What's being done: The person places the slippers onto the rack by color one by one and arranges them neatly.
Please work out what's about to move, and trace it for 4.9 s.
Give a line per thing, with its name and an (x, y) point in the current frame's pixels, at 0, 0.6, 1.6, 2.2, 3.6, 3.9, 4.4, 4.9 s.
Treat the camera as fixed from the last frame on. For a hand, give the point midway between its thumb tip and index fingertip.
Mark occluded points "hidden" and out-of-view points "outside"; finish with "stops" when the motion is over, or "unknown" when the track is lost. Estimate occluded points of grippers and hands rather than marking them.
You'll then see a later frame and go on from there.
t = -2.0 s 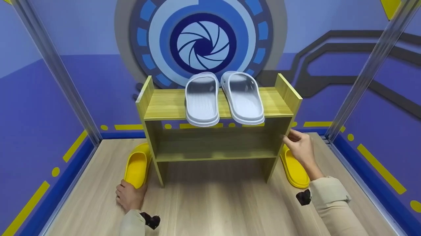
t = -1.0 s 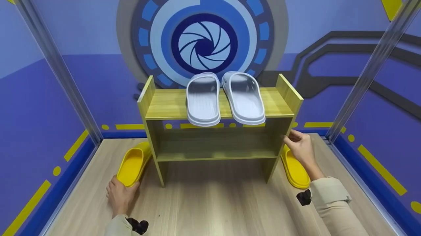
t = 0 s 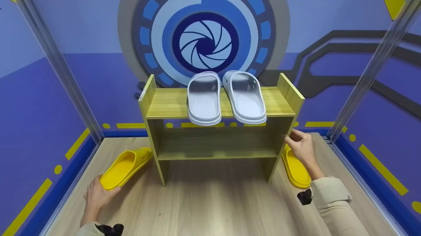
yellow slipper with side cutouts: (128, 167) (123, 179) (136, 188) (161, 181) (184, 158) (187, 154) (186, 150) (194, 150)
left hand: (114, 183) (104, 191) (113, 197) (137, 188) (165, 171) (170, 170) (175, 168) (189, 170)

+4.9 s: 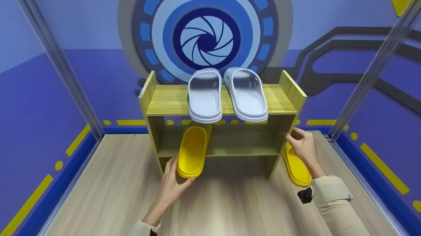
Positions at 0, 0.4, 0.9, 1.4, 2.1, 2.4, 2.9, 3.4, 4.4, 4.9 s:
left hand: (189, 168) (197, 164) (198, 159) (166, 142) (157, 131) (159, 133) stops
right hand: (286, 133) (286, 133) (286, 133) (286, 133) (287, 133) (287, 133) (286, 133) (298, 139) (303, 174) (303, 175)

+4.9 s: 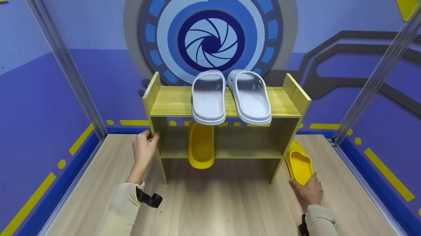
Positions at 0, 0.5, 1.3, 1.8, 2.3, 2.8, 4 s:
yellow slipper with plain strap: (299, 163) (300, 164) (301, 163) (300, 164) (300, 167) (303, 170) (310, 184)
right hand: (305, 179) (307, 179) (309, 177) (309, 178) (310, 181) (316, 184) (333, 193)

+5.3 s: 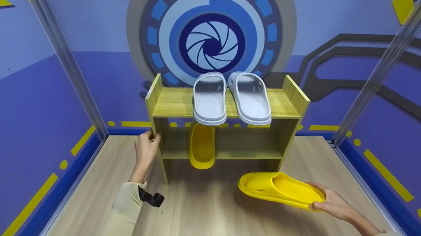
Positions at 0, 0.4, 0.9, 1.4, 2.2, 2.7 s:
yellow slipper with plain strap: (282, 190) (274, 183) (268, 165) (266, 156) (255, 148) (244, 146)
right hand: (307, 194) (302, 189) (294, 179) (288, 173) (272, 166) (256, 166)

